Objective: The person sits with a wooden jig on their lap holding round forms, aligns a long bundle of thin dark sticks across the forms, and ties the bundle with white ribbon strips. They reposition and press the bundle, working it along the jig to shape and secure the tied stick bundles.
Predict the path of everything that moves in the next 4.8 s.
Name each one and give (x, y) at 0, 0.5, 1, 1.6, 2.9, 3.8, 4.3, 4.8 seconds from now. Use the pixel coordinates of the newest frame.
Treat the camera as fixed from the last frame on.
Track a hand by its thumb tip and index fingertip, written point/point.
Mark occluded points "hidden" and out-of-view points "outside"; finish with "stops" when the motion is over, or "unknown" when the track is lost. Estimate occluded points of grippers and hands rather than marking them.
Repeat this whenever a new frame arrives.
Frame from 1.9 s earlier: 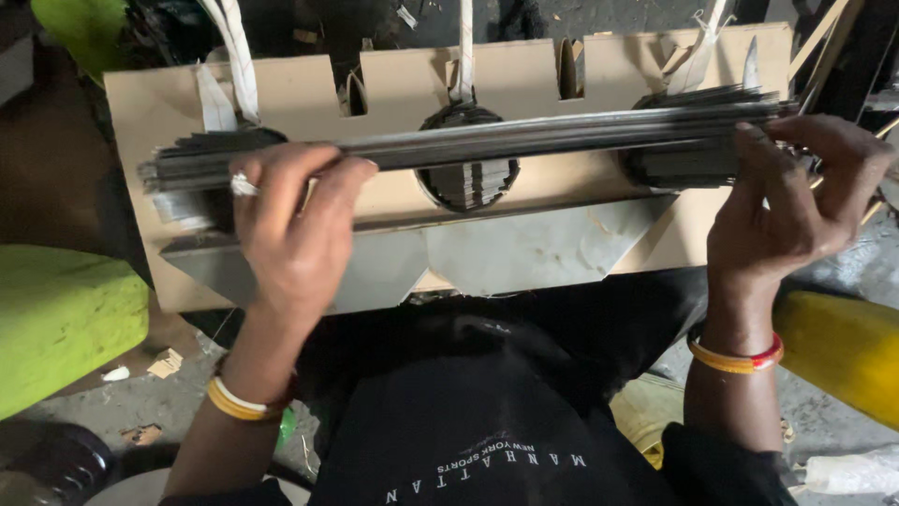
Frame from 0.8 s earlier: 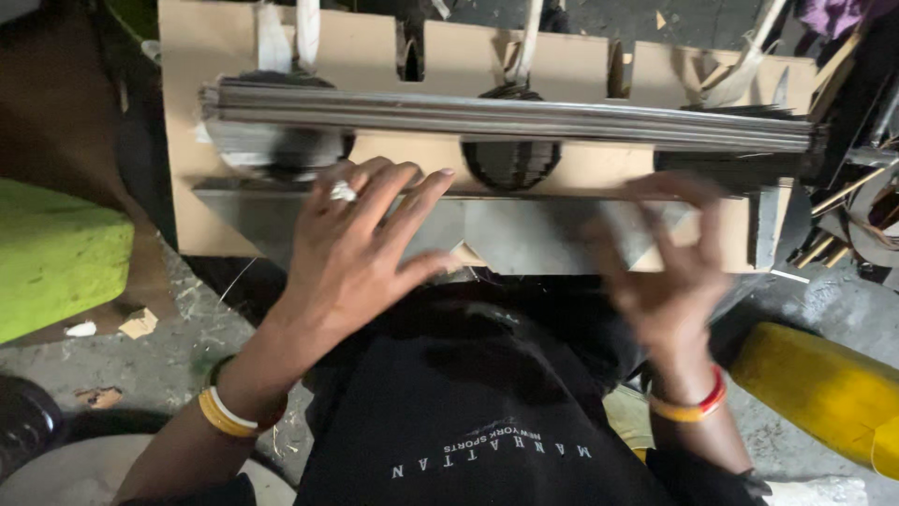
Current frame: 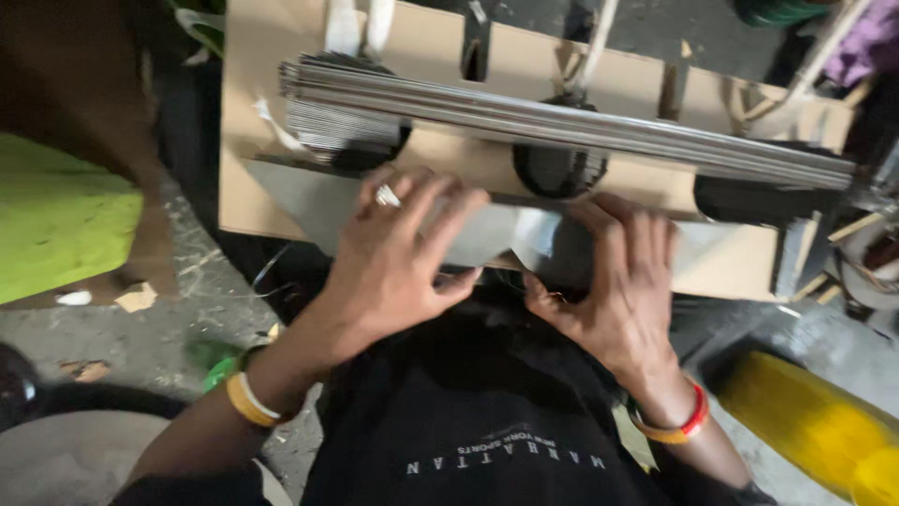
thin grey notched metal sheet: (508, 231) (511, 215) (524, 147) (576, 151) (575, 147) hidden hidden hidden
thin grey notched metal sheet: hidden (500, 231) (500, 231) (500, 231) (500, 231) (510, 227) (476, 257) (602, 177)
left hand: (473, 266)/(478, 196) (321, 178)/(340, 167) (269, 71)/(256, 70) (273, 109)/(270, 122) (340, 109)/(334, 124) (480, 267)/(476, 191) (434, 250)/(459, 234) (576, 176)/(609, 149)
right hand: (541, 281)/(588, 222) (616, 245)/(627, 238) (593, 178)/(607, 158) (633, 162)/(661, 157) (659, 158)/(660, 157) (526, 266)/(567, 204) (604, 276)/(610, 241) (895, 193)/(866, 197)

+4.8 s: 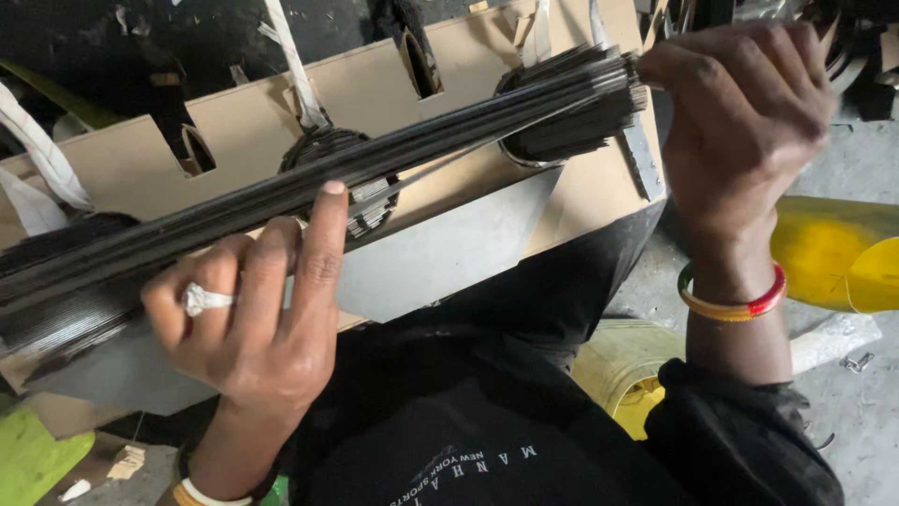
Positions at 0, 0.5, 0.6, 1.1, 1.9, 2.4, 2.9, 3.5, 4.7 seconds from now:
thin grey notched metal sheet: (379, 194) (382, 226) (384, 223) (386, 239) (384, 254) (385, 212) (391, 226) (352, 180) (339, 179)
left hand: (321, 229)/(328, 190) (344, 226)/(362, 196) (354, 225)/(370, 195) (362, 233)/(391, 212) (387, 267)/(414, 231) (331, 225)/(366, 189) (376, 241)/(408, 200) (302, 195)/(303, 190) (297, 203)/(271, 190)
right hand: (668, 64)/(645, 79) (678, 100)/(655, 95) (678, 90)/(656, 85) (688, 75)/(672, 77) (674, 89)/(677, 92) (674, 71)/(662, 68) (699, 72)/(670, 72) (660, 93)/(651, 99) (618, 105)/(610, 108)

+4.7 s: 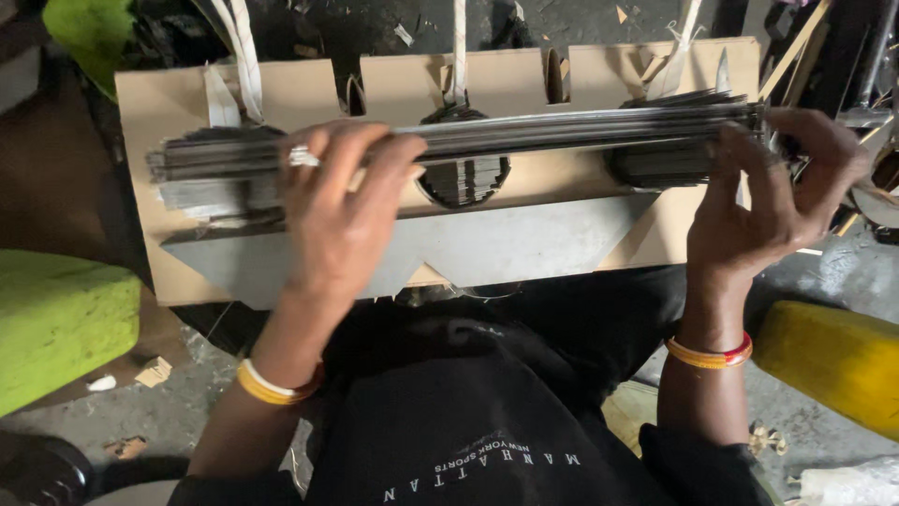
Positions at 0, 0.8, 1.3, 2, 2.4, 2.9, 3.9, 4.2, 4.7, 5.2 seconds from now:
thin grey notched metal sheet: (424, 245) (424, 245) (424, 245) (424, 245) (430, 236) (437, 235) (458, 166) (462, 165) (460, 159) (457, 157)
left hand: (425, 162)/(415, 142) (327, 165)/(331, 169) (320, 174)/(326, 181) (410, 288)/(379, 213) (405, 289)/(376, 213) (277, 252)/(279, 221) (163, 199)/(157, 193) (180, 198)/(178, 200) (209, 176)/(208, 193) (217, 172)/(218, 186)
right hand: (725, 151)/(719, 150) (669, 140)/(679, 145) (657, 142)/(674, 145) (444, 285)/(454, 213) (448, 276)/(449, 206) (508, 245)/(519, 234) (507, 155)/(518, 145) (519, 144)/(524, 146) (554, 155)/(532, 146) (550, 145)/(545, 151)

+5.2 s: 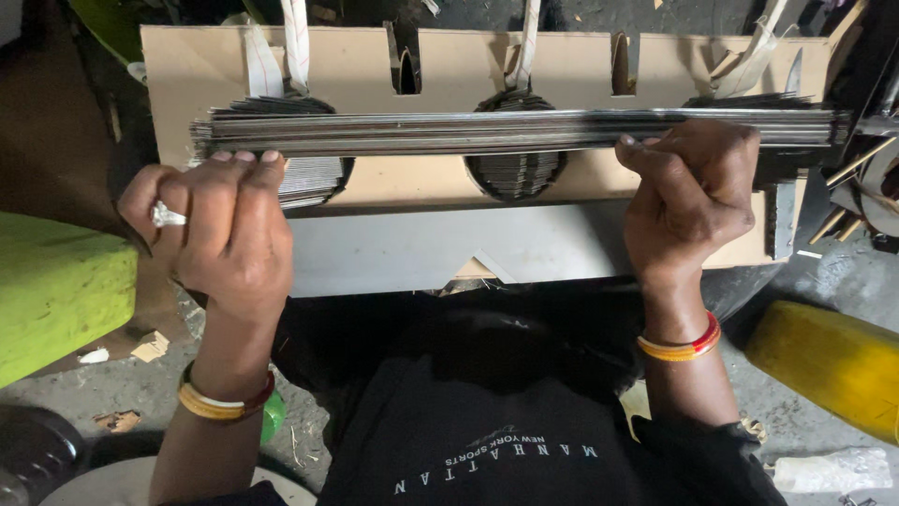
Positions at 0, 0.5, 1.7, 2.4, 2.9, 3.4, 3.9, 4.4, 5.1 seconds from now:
thin grey notched metal sheet: (473, 236) (473, 236) (467, 245) (560, 192) (562, 165) (547, 179) (553, 167) (554, 175) (556, 182)
left hand: (272, 150)/(272, 165) (414, 218)/(390, 178) (456, 244)/(490, 215) (553, 170)/(620, 144) (565, 179)/(632, 148) (544, 182)/(568, 163) (541, 176)/(569, 163) (556, 173)/(579, 163) (558, 177)/(590, 168)
right hand: (626, 143)/(624, 150) (581, 201)/(589, 180) (782, 224)/(751, 233) (898, 162)/(873, 160) outside/(882, 156) (868, 175)/(872, 155) (890, 167)/(868, 156) outside/(876, 156) outside

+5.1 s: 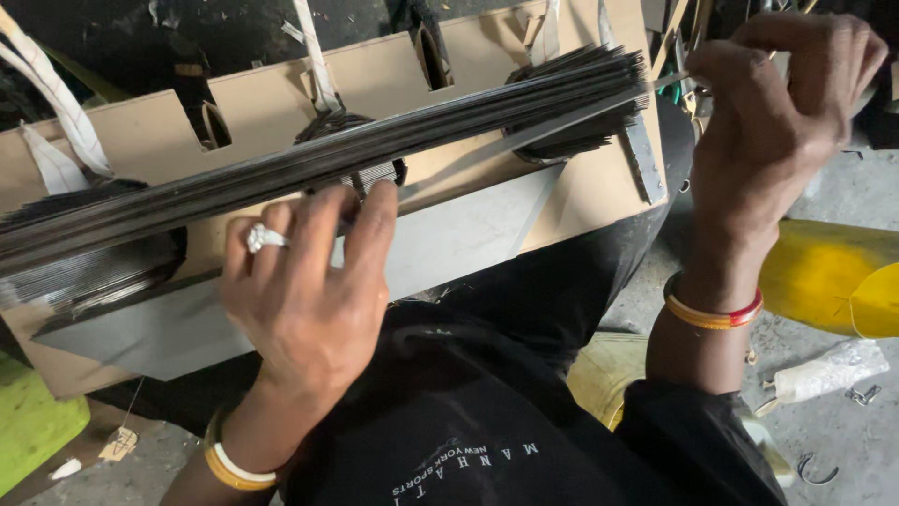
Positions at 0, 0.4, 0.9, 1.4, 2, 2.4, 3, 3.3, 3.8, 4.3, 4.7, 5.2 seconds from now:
thin grey notched metal sheet: (407, 184) (416, 175) (420, 153) (419, 160) (413, 161) (357, 162) (345, 163) (336, 164) (341, 165) (344, 162) hidden hidden
thin grey notched metal sheet: (391, 257) (391, 257) (391, 257) (391, 257) (391, 257) (391, 257) (391, 257) (391, 257) (391, 257) (391, 257) (391, 257) (371, 236)
left hand: (359, 191)/(380, 174) (358, 198)/(381, 177) (351, 193)/(367, 170) (359, 186)/(374, 165) (362, 185)/(384, 159) (335, 166)/(315, 161) (309, 173)/(302, 159) (232, 197)/(229, 202) (222, 192)/(216, 216) (227, 195)/(225, 217) (339, 292)/(284, 224) (337, 309)/(283, 242)
right hand: (708, 75)/(702, 68) (695, 133)/(805, 112) (614, 113)/(639, 95) (615, 115)/(636, 117) (706, 81)/(760, 52) (675, 68)/(664, 85) (629, 86)/(623, 87) (600, 90)/(598, 104) (567, 96)/(572, 107) (579, 88)/(581, 103) (412, 269)/(406, 216) (370, 290)/(350, 225)

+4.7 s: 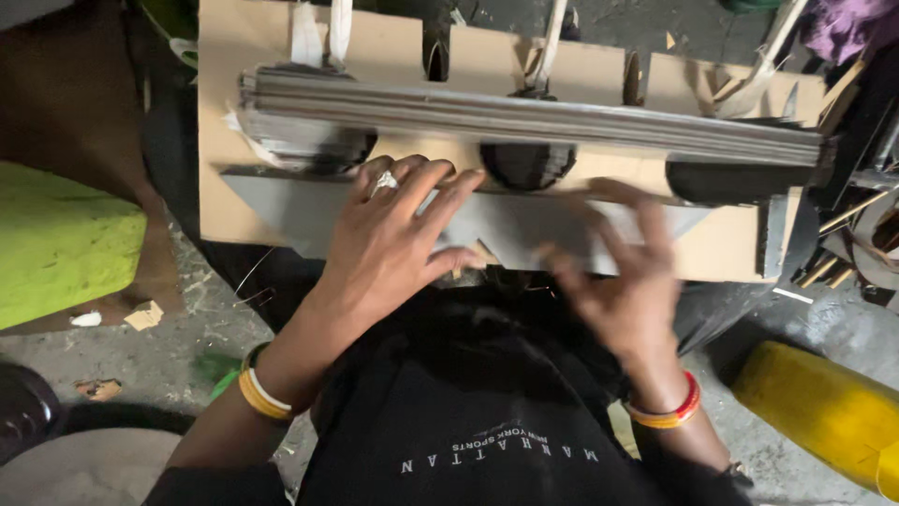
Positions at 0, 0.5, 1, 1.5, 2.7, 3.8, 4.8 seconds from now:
thin grey notched metal sheet: (480, 222) (481, 217) (503, 232) (522, 183) (531, 154) (526, 147) hidden
left hand: (471, 249)/(468, 170) (457, 263)/(450, 186) (456, 250)/(461, 214) (230, 108)/(224, 114) (250, 136)/(256, 139) (300, 121)/(298, 127) (452, 259)/(436, 198)
right hand: (548, 253)/(572, 204) (500, 257)/(517, 193) (518, 246)/(556, 215) (595, 219)/(603, 206) (613, 138)/(613, 143) (628, 157)/(623, 157) (492, 266)/(537, 194)

